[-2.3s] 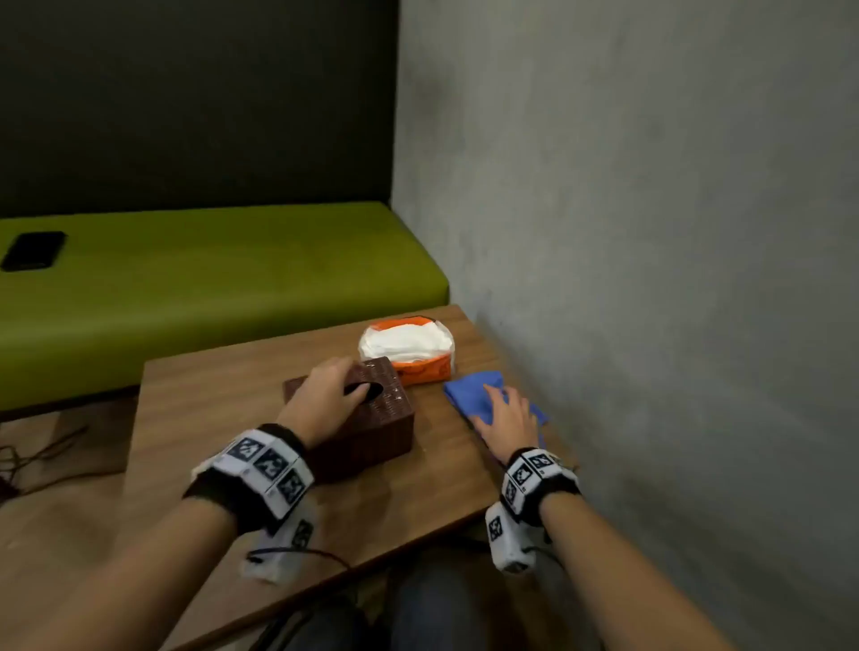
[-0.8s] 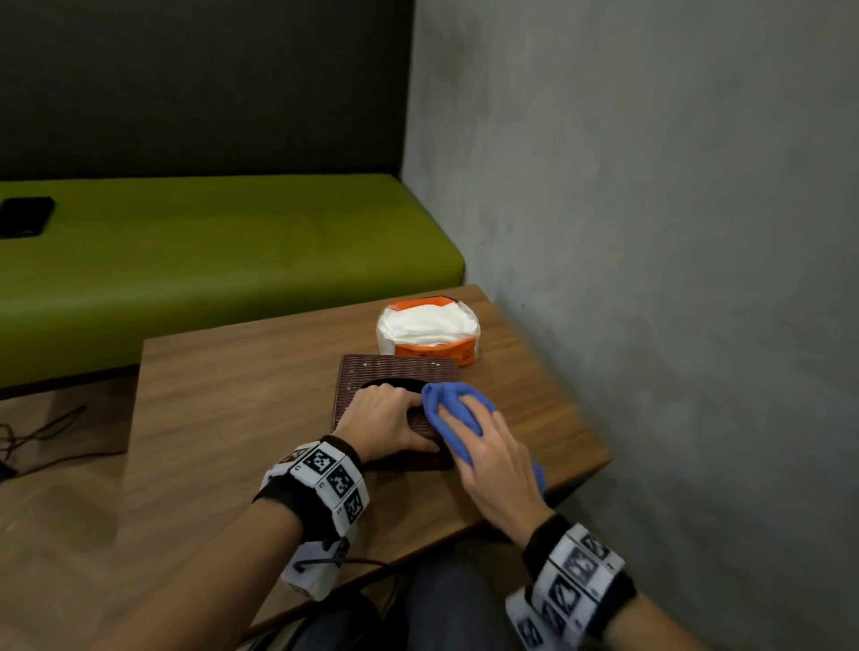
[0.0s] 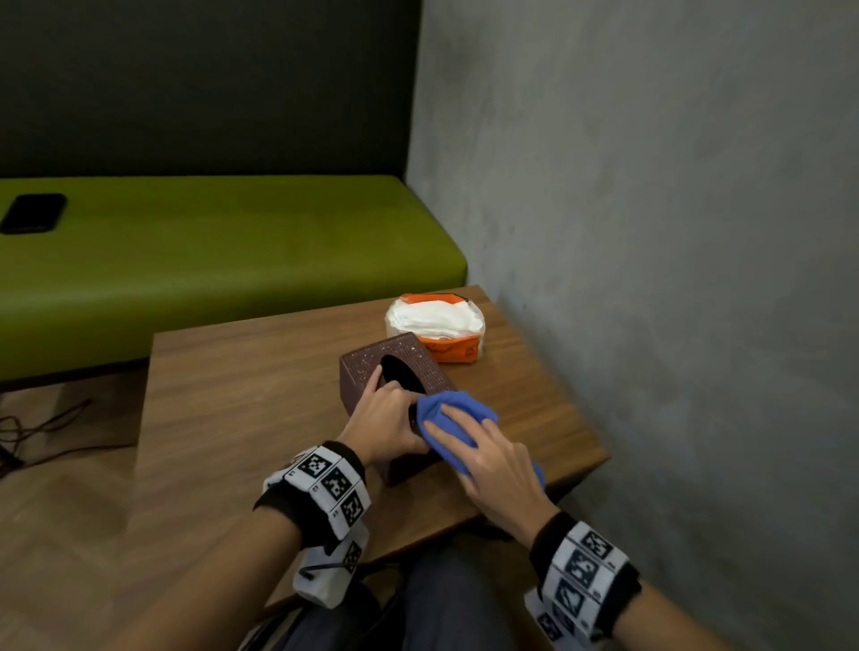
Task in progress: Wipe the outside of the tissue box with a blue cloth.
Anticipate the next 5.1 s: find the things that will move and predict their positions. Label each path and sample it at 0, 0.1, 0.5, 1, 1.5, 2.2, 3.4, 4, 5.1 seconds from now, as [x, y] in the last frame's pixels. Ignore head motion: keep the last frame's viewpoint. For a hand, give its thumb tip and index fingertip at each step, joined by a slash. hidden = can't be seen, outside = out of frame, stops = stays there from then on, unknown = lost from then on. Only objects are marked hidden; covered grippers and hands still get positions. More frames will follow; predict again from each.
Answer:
blue cloth: [463, 421] [467, 410] [464, 413] [454, 385] [460, 393] [470, 392] [465, 374] [457, 385] [462, 410]
left hand: [445, 441]/[432, 411] [434, 445]/[433, 406] [430, 438]/[421, 403] [423, 438]/[424, 390] [421, 441]/[424, 395] [436, 443]/[414, 365] [401, 432]/[423, 392] [449, 452]/[420, 394] [415, 457]/[424, 400]
right hand: [456, 485]/[431, 433] [459, 445]/[437, 398] [448, 434]/[430, 390] [450, 403]/[438, 361] [441, 408]/[429, 368] [443, 409]/[435, 369] [449, 389]/[433, 356] [452, 406]/[439, 366] [465, 446]/[432, 425]

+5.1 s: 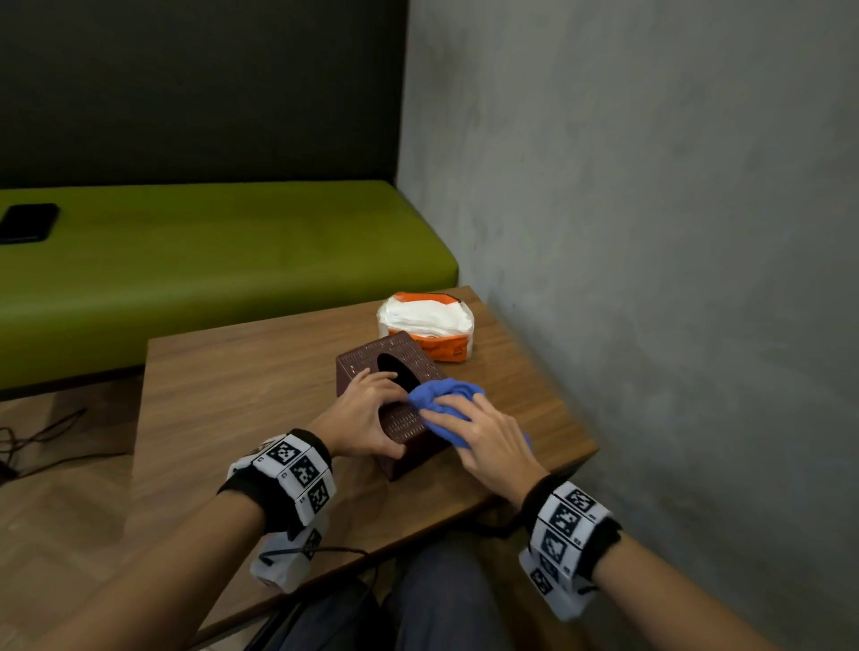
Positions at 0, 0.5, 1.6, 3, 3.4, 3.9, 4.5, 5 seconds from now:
dark brown woven tissue box: [393, 400] [406, 409] [397, 400] [407, 412] [412, 410] [406, 409] [411, 411] [417, 405]
blue cloth: [452, 405] [462, 397] [460, 368] [471, 382] [476, 393] [452, 376] [484, 402] [502, 405]
left hand: [407, 451]/[415, 397] [403, 457]/[422, 412] [436, 430]/[421, 401] [414, 441]/[423, 394] [392, 434]/[413, 396] [459, 443]/[446, 416] [445, 450]/[442, 414] [424, 443]/[427, 406]
right hand: [456, 440]/[424, 421] [461, 418]/[438, 393] [464, 389]/[446, 359] [472, 393]/[452, 368] [478, 409]/[458, 385] [456, 388]/[435, 364] [484, 418]/[461, 384] [504, 404]/[474, 378]

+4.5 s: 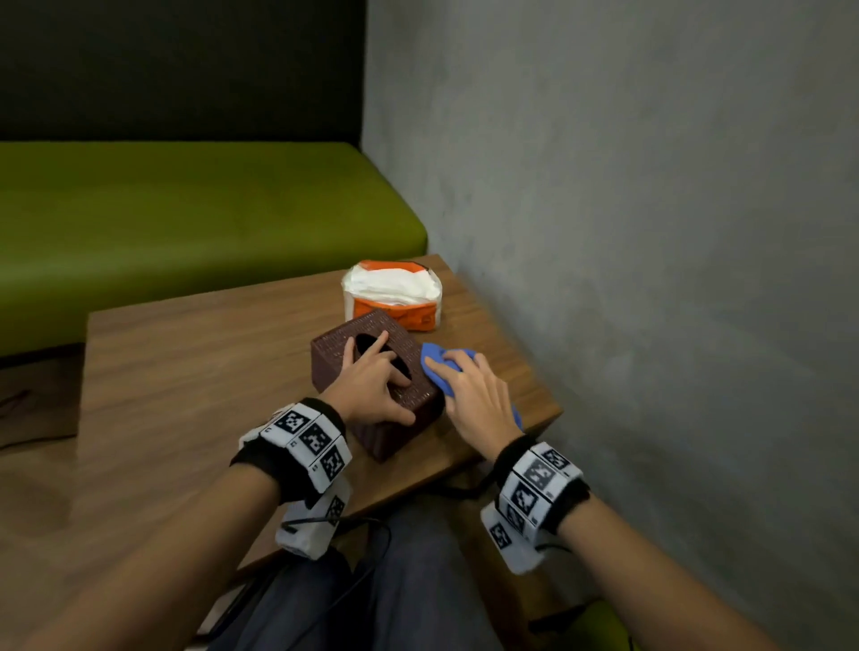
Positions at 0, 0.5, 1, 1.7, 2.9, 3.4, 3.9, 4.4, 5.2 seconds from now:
dark brown woven tissue box: [377, 380] [384, 374] [383, 375] [384, 375] [413, 384] [390, 360] [379, 339] [403, 356] [409, 332]
blue cloth: [451, 369] [469, 371] [431, 370] [435, 381] [475, 341] [452, 324] [442, 310] [467, 356] [459, 322]
left hand: [412, 417]/[409, 383] [391, 411]/[394, 375] [417, 405]/[404, 365] [418, 405]/[404, 369] [406, 382]/[422, 358] [445, 312]/[432, 325] [443, 307]/[424, 330] [446, 352]/[428, 343] [454, 323]/[417, 325]
right hand: [451, 385]/[428, 351] [470, 370]/[441, 345] [436, 387]/[419, 370] [443, 394]/[424, 388] [467, 306]/[446, 298] [443, 314]/[437, 282] [440, 327]/[438, 283] [471, 335]/[464, 300] [457, 314]/[453, 284]

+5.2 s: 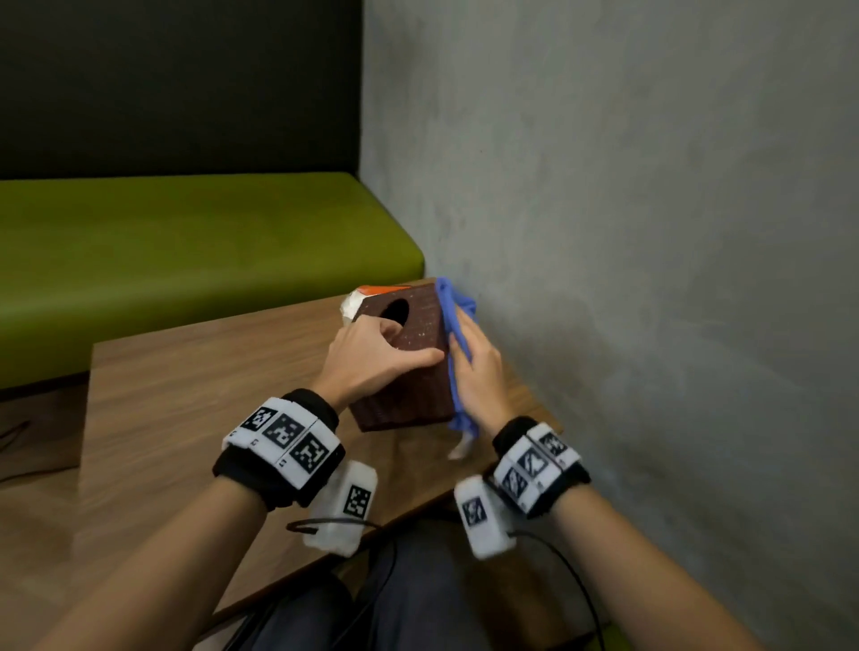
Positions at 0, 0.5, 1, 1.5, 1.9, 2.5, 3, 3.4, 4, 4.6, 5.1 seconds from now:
dark brown woven tissue box: [405, 357] [416, 373] [397, 381] [398, 385] [399, 382] [405, 339] [419, 351] [430, 359] [408, 376] [409, 389] [411, 385]
blue cloth: [455, 345] [483, 354] [456, 348] [458, 374] [468, 373] [466, 342] [467, 353] [484, 359] [467, 356] [446, 365] [485, 346]
left hand: [448, 347]/[414, 349] [404, 377]/[426, 353] [433, 350]/[425, 335] [453, 364]/[432, 347] [446, 373]/[433, 338] [442, 358]/[416, 353] [455, 351]/[423, 348] [458, 381]/[433, 351] [455, 353]/[398, 370] [447, 374]/[410, 371] [413, 363]/[386, 369]
right hand: [452, 338]/[448, 308] [476, 315]/[466, 306] [456, 368]/[440, 331] [462, 361]/[441, 322] [465, 344]/[445, 311] [476, 325]/[464, 289] [475, 314]/[461, 285] [479, 322]/[462, 298] [467, 338]/[459, 307] [449, 371]/[427, 343] [490, 349]/[477, 312]

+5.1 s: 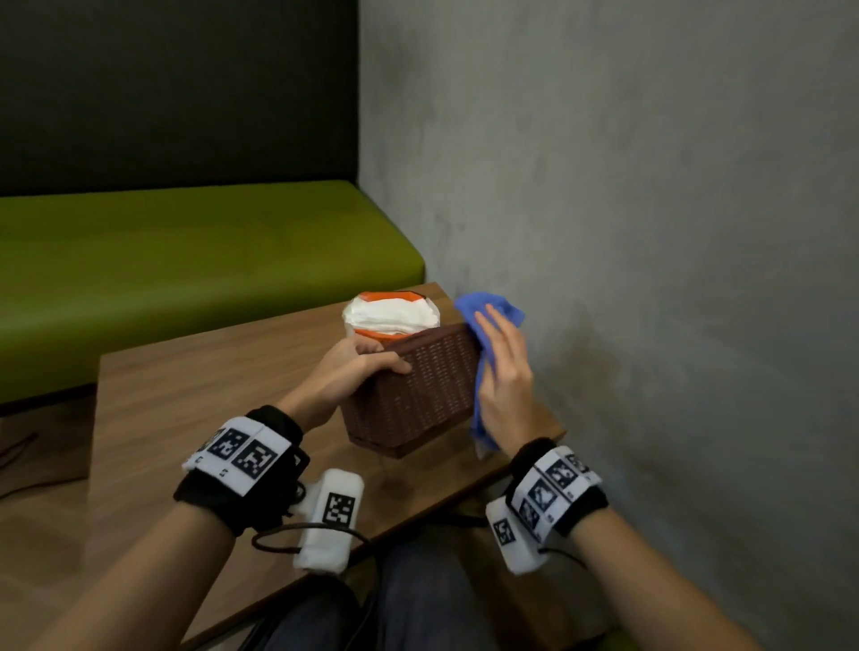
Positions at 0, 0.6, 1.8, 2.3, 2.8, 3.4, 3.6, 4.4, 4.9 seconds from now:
dark brown woven tissue box: [413, 389] [401, 419] [398, 417] [414, 408] [408, 414] [398, 421] [388, 445] [401, 396] [401, 399]
blue cloth: [486, 349] [453, 379] [428, 391] [427, 358] [459, 357] [456, 363] [413, 370] [449, 338] [439, 337]
left hand: [415, 367]/[388, 374] [373, 362]/[369, 375] [361, 370]/[370, 382] [391, 374]/[385, 367] [397, 398]/[368, 364] [392, 385]/[380, 396] [401, 396]/[398, 387] [418, 355]/[364, 317] [413, 360]/[383, 325]
right hand: [490, 352]/[477, 316] [459, 349]/[446, 349] [395, 403]/[374, 365] [395, 372]/[373, 352] [446, 362]/[428, 343] [437, 370]/[430, 326] [406, 391]/[380, 352] [432, 347]/[420, 299] [425, 360]/[402, 307]

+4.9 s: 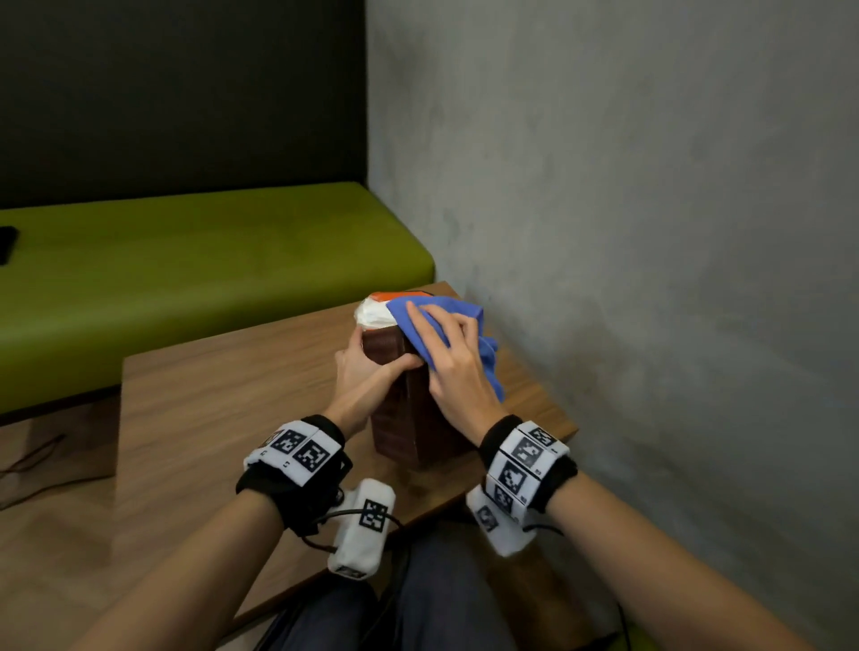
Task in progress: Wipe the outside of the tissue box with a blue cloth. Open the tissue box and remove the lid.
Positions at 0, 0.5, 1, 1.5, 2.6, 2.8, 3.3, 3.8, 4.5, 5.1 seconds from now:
dark brown woven tissue box: [415, 397] [421, 410] [426, 414] [435, 405] [421, 350] [405, 348] [401, 312] [380, 352] [392, 394] [380, 397]
blue cloth: [451, 336] [461, 348] [442, 326] [462, 340] [482, 317] [472, 325] [481, 336] [479, 382] [493, 388] [493, 388]
left hand: [426, 359]/[396, 325] [426, 372]/[384, 340] [412, 350]/[403, 352] [415, 355]/[410, 356] [388, 348]/[378, 347] [392, 346]/[382, 344] [395, 343]/[344, 308] [372, 405]/[316, 322] [385, 436]/[338, 336] [366, 464]/[309, 362]
right hand: [437, 359]/[414, 307] [476, 359]/[452, 314] [446, 345]/[436, 317] [419, 355]/[407, 321] [467, 325]/[453, 291] [456, 347]/[426, 310] [491, 305]/[490, 278] [481, 348]/[461, 325] [426, 353]/[423, 344] [354, 404]/[359, 389]

